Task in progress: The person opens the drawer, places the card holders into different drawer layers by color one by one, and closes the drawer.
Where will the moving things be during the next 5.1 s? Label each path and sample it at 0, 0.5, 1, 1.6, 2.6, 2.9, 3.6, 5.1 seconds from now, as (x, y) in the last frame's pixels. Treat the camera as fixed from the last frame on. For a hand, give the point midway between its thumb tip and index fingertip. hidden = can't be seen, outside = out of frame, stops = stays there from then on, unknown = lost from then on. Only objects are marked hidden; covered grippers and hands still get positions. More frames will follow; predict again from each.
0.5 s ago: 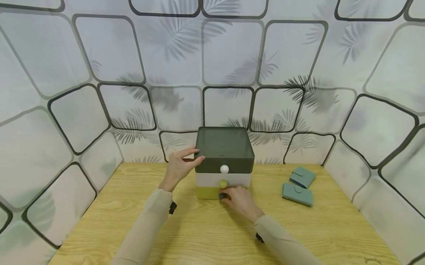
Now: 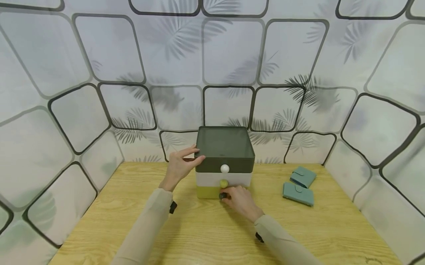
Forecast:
yellow-green drawer with dark knob: (220, 193) (220, 196) (221, 201) (222, 205) (223, 208) stops
right hand: (220, 197) (220, 200) (221, 207) (221, 213) (221, 220) (222, 220) (234, 204) (281, 187)

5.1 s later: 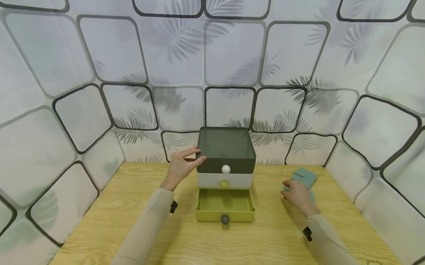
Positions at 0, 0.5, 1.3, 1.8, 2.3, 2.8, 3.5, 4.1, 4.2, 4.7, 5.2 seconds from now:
teal card holder with round snap tab: (299, 194) (297, 194) (295, 197) (290, 194) (281, 194) (272, 197) (249, 197) (235, 200) (233, 200) (228, 200) (229, 204)
right hand: (281, 187) (290, 193) (292, 198) (287, 194) (279, 193) (270, 197) (248, 198) (233, 201) (231, 201) (227, 201) (231, 198)

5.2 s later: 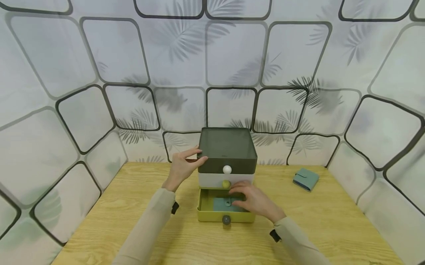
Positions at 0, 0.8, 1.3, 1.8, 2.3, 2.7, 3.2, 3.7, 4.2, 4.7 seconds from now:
teal card holder with strap: (306, 179) (306, 179) (306, 179) (306, 179) (306, 179) (307, 176) (305, 176) (304, 178) (301, 178) (291, 175)
right hand: (231, 198) (248, 187) (263, 182) (281, 179) (294, 177) (294, 179) (294, 183) (303, 186) (302, 187) (293, 183)

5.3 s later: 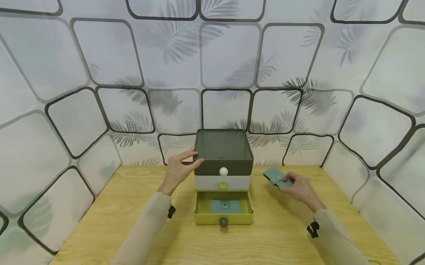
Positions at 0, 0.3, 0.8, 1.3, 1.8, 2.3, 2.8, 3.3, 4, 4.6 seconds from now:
teal card holder with strap: (278, 178) (273, 182) (268, 191) (261, 198) (243, 201) (235, 202) (228, 202) (230, 199) stops
right hand: (280, 184) (278, 189) (275, 197) (269, 203) (250, 205) (240, 205) (232, 206) (233, 202) (230, 211) (223, 225)

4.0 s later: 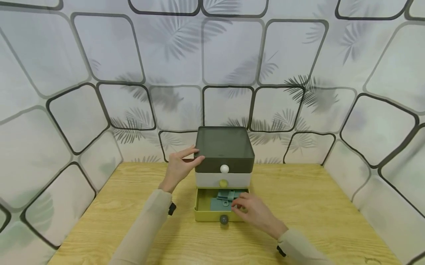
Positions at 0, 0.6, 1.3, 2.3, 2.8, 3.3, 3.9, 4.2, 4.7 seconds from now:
yellow-green drawer with dark knob: (224, 212) (222, 212) (222, 211) (220, 201) (220, 195) (219, 193) stops
left hand: (202, 154) (202, 154) (202, 154) (201, 154) (201, 154) (202, 154) (200, 154) (199, 153) (189, 165)
right hand: (231, 209) (224, 222) (221, 221) (220, 207) (220, 200) (220, 198) (226, 194) (244, 185) (262, 179)

